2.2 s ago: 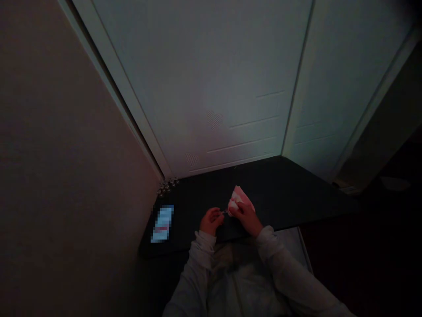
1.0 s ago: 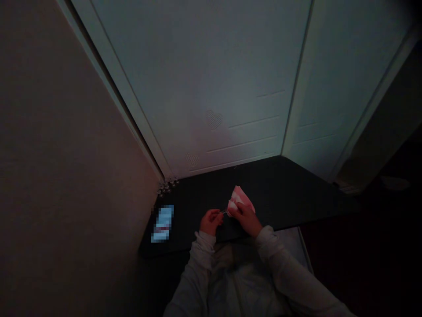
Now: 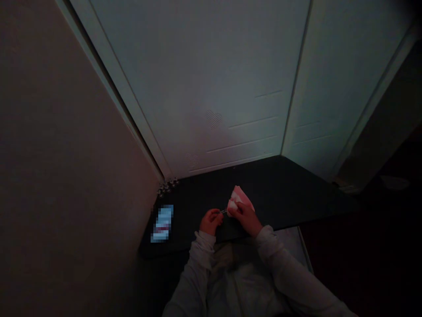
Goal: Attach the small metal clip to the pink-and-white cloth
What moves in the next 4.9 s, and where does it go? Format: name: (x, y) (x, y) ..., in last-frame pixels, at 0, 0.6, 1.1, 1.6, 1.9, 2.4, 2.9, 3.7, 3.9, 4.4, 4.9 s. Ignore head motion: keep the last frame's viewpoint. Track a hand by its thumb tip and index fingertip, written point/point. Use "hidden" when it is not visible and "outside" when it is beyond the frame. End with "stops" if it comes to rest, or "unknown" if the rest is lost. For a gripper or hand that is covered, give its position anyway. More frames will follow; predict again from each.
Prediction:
right hand: (230, 210)/(236, 214) (229, 212)/(233, 215) (229, 211)/(231, 215) (230, 212)/(232, 217) (229, 214)/(233, 216) (229, 212)/(233, 215) (231, 209)/(234, 214) (228, 213)/(234, 215) (230, 209)/(233, 214) (230, 211)/(230, 206) (229, 212)/(230, 209)

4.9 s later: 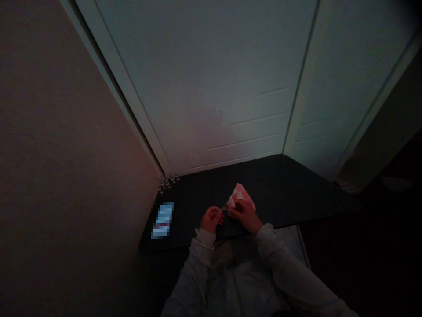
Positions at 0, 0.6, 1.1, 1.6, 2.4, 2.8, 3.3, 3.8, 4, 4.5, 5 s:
right hand: (229, 209)/(231, 206) (230, 207)/(231, 211) (229, 210)/(236, 214) (228, 210)/(236, 214) (228, 211)/(237, 214) (228, 209)/(238, 213) (232, 207)/(235, 213) (228, 212)/(236, 214) (228, 212)/(234, 213) (228, 211)/(236, 214) (232, 207)/(230, 210)

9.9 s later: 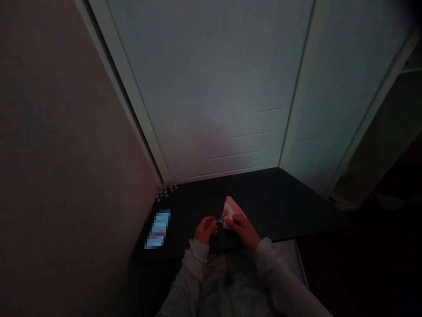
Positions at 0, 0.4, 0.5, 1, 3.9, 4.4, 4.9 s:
pink-and-white cloth: (231, 210) (231, 211) (231, 210) (231, 210) (230, 201) stops
small shiny glass-like item (clip): (220, 221) (220, 221) (220, 221) (219, 222) (201, 204) (201, 204) (204, 202)
left hand: (215, 221)/(214, 219) (216, 221)/(214, 220) (216, 221)/(214, 220) (216, 221)/(214, 221) (206, 209)/(204, 210) stops

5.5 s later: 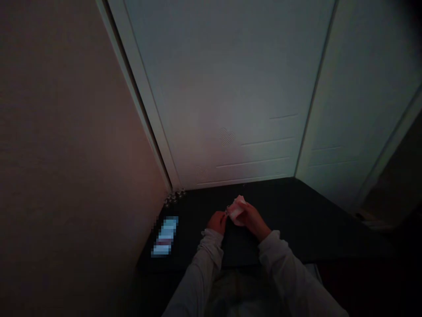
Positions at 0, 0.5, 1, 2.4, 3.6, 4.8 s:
pink-and-white cloth: (237, 210) (236, 210) hidden (226, 216) (228, 220) (228, 219)
right hand: (241, 202)/(237, 201) (233, 207)/(230, 206) unknown

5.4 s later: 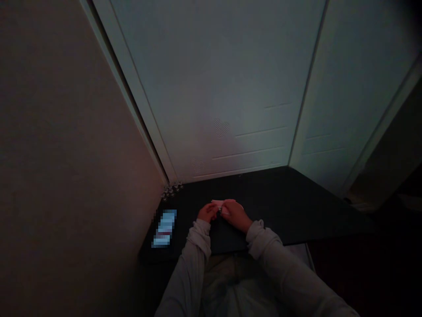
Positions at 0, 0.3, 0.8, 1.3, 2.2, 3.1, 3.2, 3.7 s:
pink-and-white cloth: (222, 205) (222, 205) (223, 205) (224, 205) (224, 207) (224, 209) (225, 208) (230, 201)
right hand: (223, 214)/(222, 208) (223, 211)/(223, 209) (225, 207)/(224, 202) (224, 210)/(227, 203) (224, 207)/(224, 208) (226, 204)/(225, 208) (226, 203)/(225, 208) (237, 195)/(231, 198)

